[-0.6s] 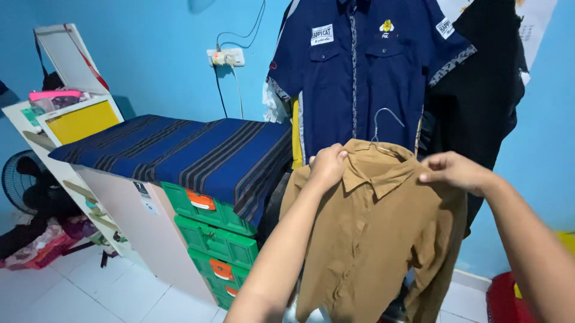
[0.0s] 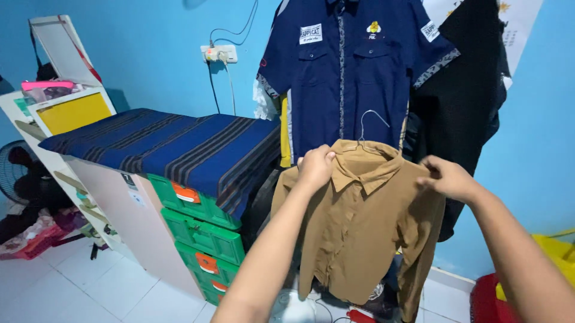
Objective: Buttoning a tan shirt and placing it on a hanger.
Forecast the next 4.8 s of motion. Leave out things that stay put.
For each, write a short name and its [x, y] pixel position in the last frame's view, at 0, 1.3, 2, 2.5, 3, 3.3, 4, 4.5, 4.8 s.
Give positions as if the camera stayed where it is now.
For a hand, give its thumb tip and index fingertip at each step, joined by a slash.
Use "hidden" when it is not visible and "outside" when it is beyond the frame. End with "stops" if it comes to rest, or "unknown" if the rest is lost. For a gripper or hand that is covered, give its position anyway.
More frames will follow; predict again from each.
tan shirt on a wire hanger: [358, 224] [348, 62] [349, 35] [350, 35] [355, 30] [353, 33] [350, 50] stops
left hand: [333, 152]/[331, 155] [299, 29]/[309, 19] outside outside outside outside [345, 36]/[342, 10] [347, 107]/[346, 84] [349, 136]/[348, 115]
right hand: [426, 183]/[421, 174] [412, 2]/outside outside outside outside outside [380, 28]/[390, 3] [377, 90]/[385, 60] [384, 124]/[392, 97]

